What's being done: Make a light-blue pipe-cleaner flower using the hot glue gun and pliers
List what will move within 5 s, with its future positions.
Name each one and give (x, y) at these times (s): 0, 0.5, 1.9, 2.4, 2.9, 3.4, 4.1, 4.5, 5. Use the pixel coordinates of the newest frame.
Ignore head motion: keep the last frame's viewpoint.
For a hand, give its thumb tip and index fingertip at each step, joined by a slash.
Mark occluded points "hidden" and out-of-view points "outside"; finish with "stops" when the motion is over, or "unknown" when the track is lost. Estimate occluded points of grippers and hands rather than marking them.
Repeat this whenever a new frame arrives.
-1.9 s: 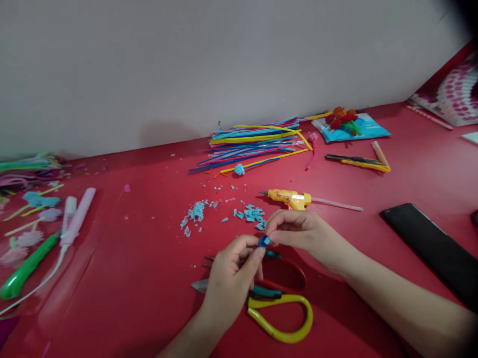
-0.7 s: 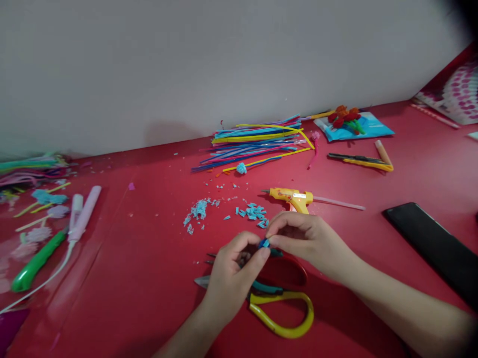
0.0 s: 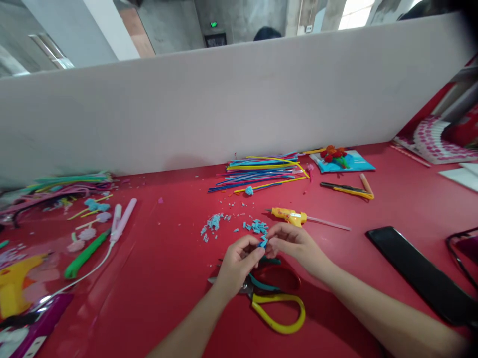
right hand: (269, 240)/(269, 241) (264, 242)/(271, 247) (269, 226)/(271, 238) (265, 238)/(268, 243) (265, 241)/(267, 245) (264, 241)/(267, 245) (264, 240)/(267, 245) stops

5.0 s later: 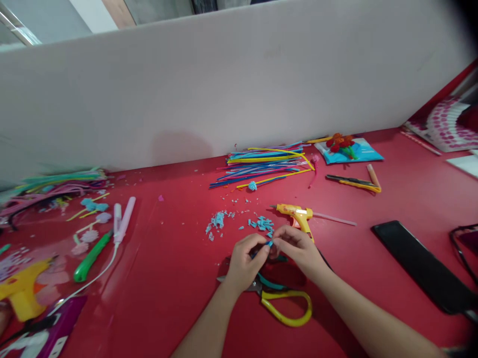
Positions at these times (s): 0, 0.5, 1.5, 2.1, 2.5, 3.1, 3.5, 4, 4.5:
blue pipe-cleaner flower: (269, 244) (269, 244) (258, 231) (264, 236) (269, 238) (253, 227) (249, 224) (271, 238) (274, 241)
yellow hot glue gun: (297, 213) (297, 213) (295, 215) (291, 205) (285, 217) (301, 223) (297, 235) (297, 221) (297, 222)
left hand: (267, 246)/(269, 254) (267, 247)/(269, 254) (258, 233)/(258, 241) (263, 236)/(265, 244) (269, 241)/(272, 248) (253, 229)/(255, 235) (249, 227)/(251, 234) (269, 243)/(269, 245) (274, 245)/(274, 241)
right hand: (273, 239)/(276, 244) (271, 240)/(274, 245) (297, 225)/(309, 229) (280, 231)/(278, 225) (269, 242)/(270, 242) (293, 235)/(288, 237) (288, 244)/(287, 251) (280, 238)/(283, 235) (280, 238)/(283, 235)

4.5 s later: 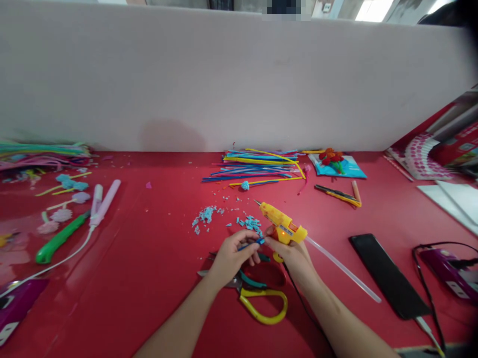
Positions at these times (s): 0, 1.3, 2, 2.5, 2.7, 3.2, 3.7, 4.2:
blue pipe-cleaner flower: (260, 241) (258, 245) (257, 246) (240, 226) stops
yellow hot glue gun: (284, 225) (277, 230) (278, 231) (282, 234) (279, 238) (276, 238) stops
left hand: (259, 245)/(260, 241) (258, 246)/(257, 243) (258, 247)/(258, 244) (239, 230)/(236, 227) (237, 229)/(233, 226) stops
right hand: (266, 238)/(269, 235) (263, 240)/(264, 238) (262, 241)/(263, 239) (273, 244)/(271, 248) (271, 247)/(270, 256) (268, 248)/(259, 241) (267, 248)/(258, 236) (266, 246)/(257, 235)

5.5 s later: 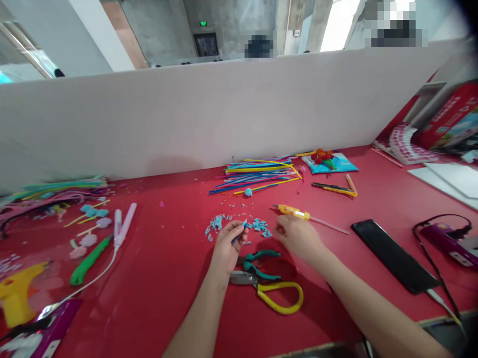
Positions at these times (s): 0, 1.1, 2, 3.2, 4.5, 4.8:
blue pipe-cleaner flower: (244, 226) (249, 228) (257, 234) stops
left hand: (245, 227)/(241, 227) (250, 230)/(245, 229) (259, 236)/(256, 234) stops
right hand: (275, 231)/(277, 232) (264, 227)/(262, 228) (262, 232)/(263, 234) (263, 231)/(262, 231) (263, 232)/(264, 234) (263, 232)/(264, 235)

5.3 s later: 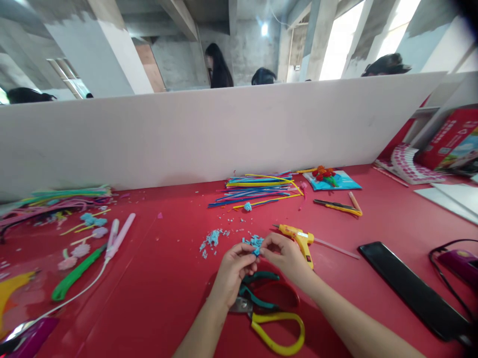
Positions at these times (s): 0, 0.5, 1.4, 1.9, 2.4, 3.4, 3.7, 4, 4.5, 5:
blue pipe-cleaner flower: (256, 253) (256, 253) (257, 249) (255, 247) (249, 243) (250, 241) (248, 247) (244, 242) (246, 245) (247, 246)
yellow hot glue gun: (299, 236) (299, 236) (299, 236) (299, 236) (297, 238) (287, 228) (288, 241) (291, 247) (290, 256) (290, 256)
left hand: (257, 257)/(254, 253) (257, 257)/(253, 253) (258, 255)/(255, 251) (256, 252)/(253, 249) (252, 250)/(250, 244) (258, 247)/(250, 247) (253, 251)/(253, 257) (248, 248)/(251, 254) (247, 251)/(251, 259) (247, 252)/(251, 259)
right hand: (262, 251)/(262, 253) (262, 251)/(262, 253) (263, 247)/(263, 247) (260, 251)/(259, 248) (289, 236)/(296, 243) (281, 239)/(280, 243) (280, 250)/(279, 257) (281, 258)/(279, 262) (282, 269)/(284, 279) (281, 270)/(292, 284)

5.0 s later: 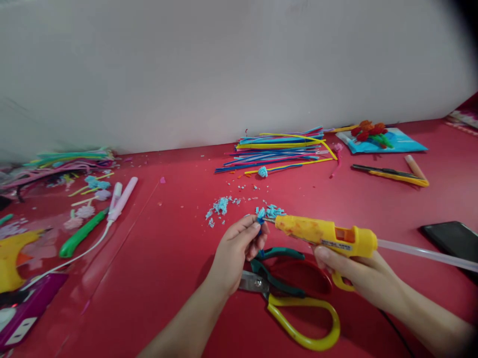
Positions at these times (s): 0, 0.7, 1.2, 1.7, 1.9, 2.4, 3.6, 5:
blue pipe-cleaner flower: (261, 217) (261, 217) (261, 217) (260, 218) (255, 211) (250, 210) (257, 215) (274, 234)
yellow hot glue gun: (332, 236) (332, 236) (332, 235) (333, 224) (324, 205) stops
left hand: (260, 224)/(266, 232) (261, 224)/(266, 233) (260, 224)/(266, 233) (260, 224)/(266, 234) (259, 220)/(266, 224) (260, 217)/(262, 222) (265, 222)/(269, 226) (279, 246)/(277, 268)
right hand: (313, 251)/(326, 270) (311, 248)/(331, 270) (312, 247)/(331, 272) (311, 234)/(316, 246) (314, 227)/(311, 225) (317, 211)/(330, 224) (282, 220)/(275, 222) (286, 233)/(289, 235)

